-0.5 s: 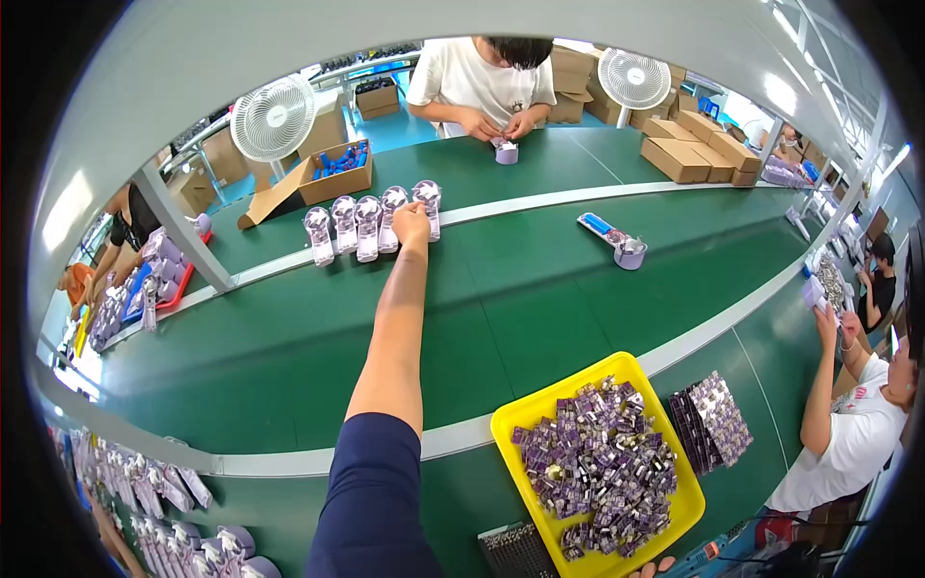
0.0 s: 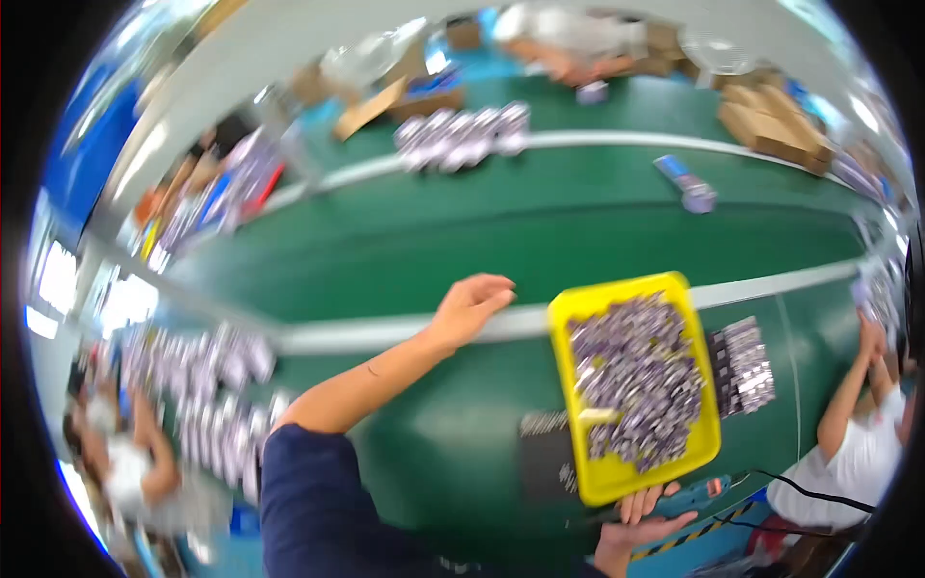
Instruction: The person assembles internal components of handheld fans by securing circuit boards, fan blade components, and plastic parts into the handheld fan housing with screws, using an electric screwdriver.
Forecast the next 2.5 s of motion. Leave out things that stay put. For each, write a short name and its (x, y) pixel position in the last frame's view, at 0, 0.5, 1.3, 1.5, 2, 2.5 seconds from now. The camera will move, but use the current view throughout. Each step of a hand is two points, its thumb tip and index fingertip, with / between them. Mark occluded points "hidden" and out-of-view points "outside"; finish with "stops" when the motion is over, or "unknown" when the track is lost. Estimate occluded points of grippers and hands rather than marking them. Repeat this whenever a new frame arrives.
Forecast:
teal electric screwdriver: (685, 499) (688, 475) (700, 480) (695, 484) (680, 491) (685, 492)
lilac handheld fan housing: hidden (292, 447) (344, 435) (367, 431) (392, 436) (403, 467)
lilac handheld fan housing: hidden (271, 428) (311, 409) (323, 408) (338, 423) (338, 423)
lilac handheld fan housing: hidden (254, 445) (301, 420) (321, 424) (337, 456) hidden
lilac handheld fan housing: hidden (234, 461) (273, 438) (289, 449) (296, 477) (296, 477)
lilac handheld fan housing: hidden (219, 441) (254, 431) (269, 442) (278, 439) (290, 435)
lilac handheld fan housing: hidden (209, 455) (236, 443) (248, 446) (267, 437) (267, 437)
lilac handheld fan housing: hidden (194, 453) (220, 431) (233, 431) (252, 414) (252, 414)
left hand: (508, 289)/(508, 278) (316, 466)/(280, 451) (259, 366)/(241, 376) (279, 372)/(255, 375) (317, 378)/(281, 348) (432, 434)/(410, 392)
right hand: (699, 510)/(671, 484) (709, 483)/(680, 459) (720, 483)/(693, 460) (717, 486)/(690, 463) (707, 495)/(679, 474) (708, 499)/(680, 477)

